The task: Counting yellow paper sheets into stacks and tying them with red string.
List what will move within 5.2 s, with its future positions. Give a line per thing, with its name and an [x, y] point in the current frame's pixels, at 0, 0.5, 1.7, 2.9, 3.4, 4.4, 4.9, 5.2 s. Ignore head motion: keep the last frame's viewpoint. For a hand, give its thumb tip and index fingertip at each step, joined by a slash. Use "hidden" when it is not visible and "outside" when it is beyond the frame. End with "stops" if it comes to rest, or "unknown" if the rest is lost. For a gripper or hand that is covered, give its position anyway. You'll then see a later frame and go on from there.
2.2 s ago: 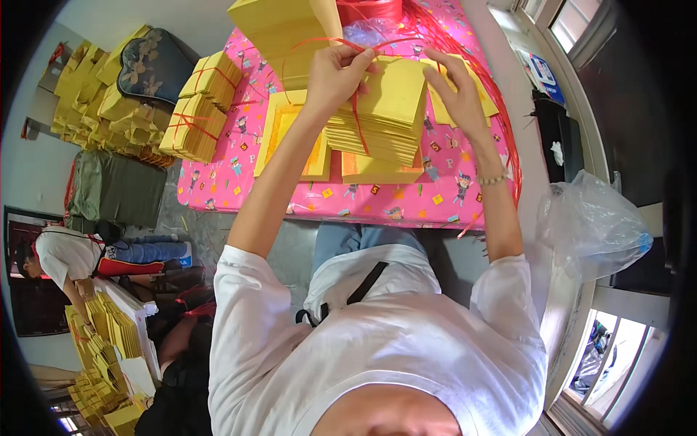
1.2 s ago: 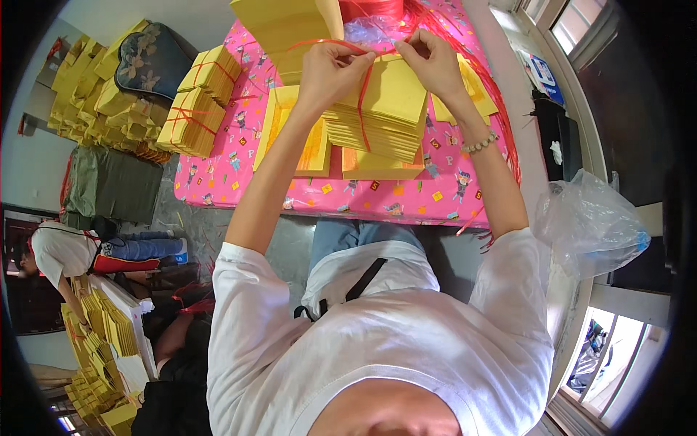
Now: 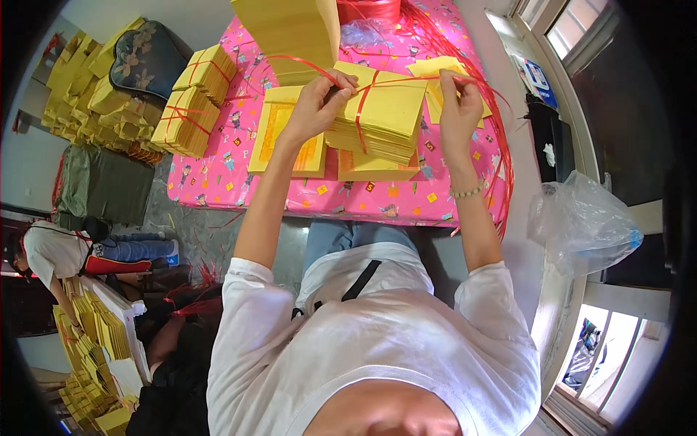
bundle of folded yellow paper: [377, 112] [374, 112] [365, 106] [371, 121] [369, 124] stops
red tying string: [370, 86] [368, 88] [342, 124] [368, 93] [406, 89] [419, 107] [407, 99] [399, 109]
left hand: [350, 90]/[351, 92] [344, 88]/[348, 89] [303, 83]/[314, 81] [357, 77]/[366, 79] [411, 102]/[413, 102] [407, 106]/[413, 100] [397, 101]/[407, 96] [381, 111]/[386, 111]
right hand: [448, 77]/[447, 74] [427, 131]/[419, 136] [441, 108]/[437, 106] [428, 99]/[421, 95] [414, 94]/[410, 83] [429, 96]/[422, 90] [420, 95]/[417, 93] [431, 111]/[435, 108]

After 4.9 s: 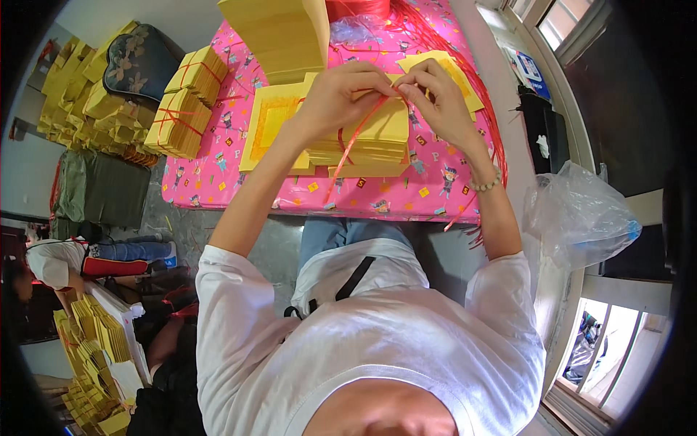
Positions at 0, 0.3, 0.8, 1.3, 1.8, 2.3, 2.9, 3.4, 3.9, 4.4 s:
red tying string: [392, 93] [384, 104] [386, 106] [385, 107] [386, 101] [387, 91] [383, 103] [387, 102] [381, 97] [378, 102]
left hand: [381, 95]/[391, 90] [366, 106]/[372, 106] [371, 103]/[370, 107] [368, 97]/[371, 105] [386, 91]/[383, 96] [389, 90]/[386, 97] [383, 98]/[379, 94] [384, 93]/[385, 88] [377, 95]/[380, 90] [366, 107]/[363, 103]
right hand: [405, 89]/[403, 87] [417, 105]/[422, 101] [421, 110]/[424, 107] [422, 112]/[424, 110] [402, 84]/[393, 77] [395, 86]/[396, 75] [406, 132]/[408, 125] [399, 87]/[393, 81] [394, 93]/[392, 86] [401, 96]/[403, 89]

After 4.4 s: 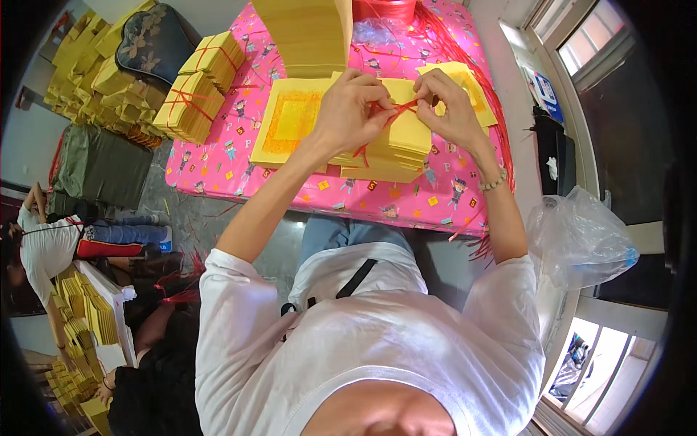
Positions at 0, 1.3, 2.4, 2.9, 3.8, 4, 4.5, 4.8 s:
bundle of folded yellow paper: [383, 129] [373, 94] [367, 101] stops
red tying string: [401, 108] [397, 121] [385, 118] [384, 124] [385, 120] stops
left hand: [389, 111]/[386, 106] [369, 115]/[372, 66] [363, 149]/[362, 122] [362, 145]/[360, 130] [364, 135]/[362, 135] [361, 133]/[360, 134] [359, 129]/[358, 128] [353, 125]/[341, 114]
right hand: [423, 104]/[426, 97] [412, 136]/[418, 116] [411, 117]/[425, 102] [406, 126]/[420, 110] [404, 120]/[415, 109] [402, 117]/[414, 106] [401, 113]/[413, 103] [405, 112]/[412, 91]

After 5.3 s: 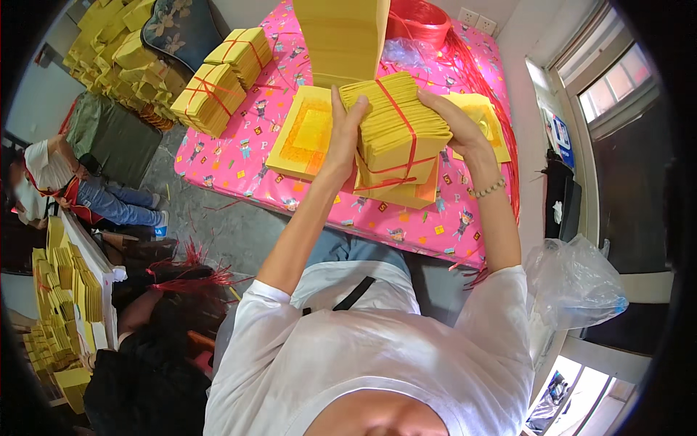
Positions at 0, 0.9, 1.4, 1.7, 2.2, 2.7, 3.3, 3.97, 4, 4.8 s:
bundle of folded yellow paper: [394, 129] [405, 129] [406, 131] [406, 131] [401, 130] [403, 131] [417, 135] [415, 142] [417, 143] [408, 142]
red tying string: [413, 147] [425, 151] [425, 152] [425, 151] [422, 150] [424, 151] [413, 157] [416, 124] [418, 124] [401, 122]
left hand: [360, 98]/[341, 90] [372, 108]/[354, 91] [372, 107]/[357, 90] [371, 108]/[358, 92] [342, 110]/[357, 94] [346, 102]/[359, 97] [351, 97]/[377, 103] [406, 167]/[377, 112] [408, 169]/[381, 112] [402, 178]/[399, 132]
right hand: [421, 90]/[403, 90] [411, 79]/[394, 89] [416, 96]/[404, 88] [415, 98]/[404, 88] [461, 107]/[442, 96] [435, 145]/[439, 129] [451, 130]/[431, 133] [461, 130]/[461, 130] [464, 122]/[463, 119] [409, 151]/[410, 131]

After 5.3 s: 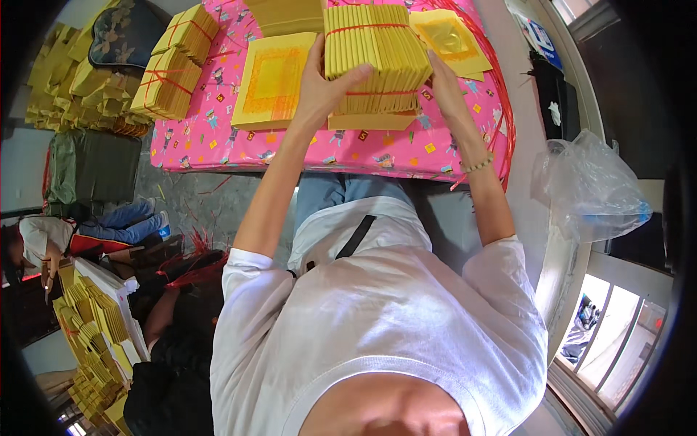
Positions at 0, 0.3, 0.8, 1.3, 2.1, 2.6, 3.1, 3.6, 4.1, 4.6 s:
bundle of folded yellow paper: [376, 57] [367, 43] [359, 52] [356, 64] [350, 69] [349, 67] [352, 67] [353, 67] [311, 58] [180, 137]
red tying string: [370, 27] [367, 45] [373, 19] [368, 41] [336, 62] [337, 67] [339, 66] [340, 62] [297, 66] [152, 157]
left hand: [373, 68]/[331, 34] [317, 17]/[326, 19] [303, 42]/[339, 36] [303, 64]/[321, 61] [289, 64]/[304, 62] [299, 64]/[308, 62] [303, 64]/[307, 59] [308, 81]/[293, 86] [287, 88]/[283, 76] [164, 175]/[173, 150]
right hand: [430, 50]/[414, 49] [431, 23]/[409, 15] [411, 53]/[400, 20] [396, 75]/[385, 44] [352, 102]/[340, 77] [339, 119]/[342, 81] [337, 116]/[340, 79] [435, 66]/[445, 48] [389, 46]/[389, 26] [253, 118]/[245, 87]

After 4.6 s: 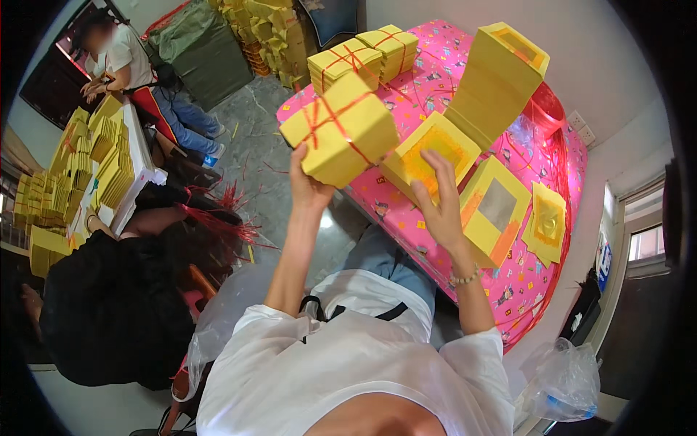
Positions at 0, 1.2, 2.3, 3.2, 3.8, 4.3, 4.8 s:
bundle of folded yellow paper: [341, 131] [299, 98] stops
red tying string: [318, 125] [287, 81] stops
sheaf of yellow printed sheets: hidden [434, 160] [435, 158] [444, 150] [438, 148] [446, 155] [454, 158]
left hand: [302, 143]/[319, 130] [266, 99]/[284, 98] [403, 177]/[403, 173] [417, 159]/[422, 152] [417, 150]/[421, 134] [435, 153]/[439, 137] [444, 161]/[447, 143]
right hand: [420, 183]/[430, 155] [474, 236]/[480, 226] [436, 200]/[440, 202] [449, 176]/[467, 166] [430, 173]/[449, 143] [432, 174]/[445, 144] [447, 176]/[462, 156]

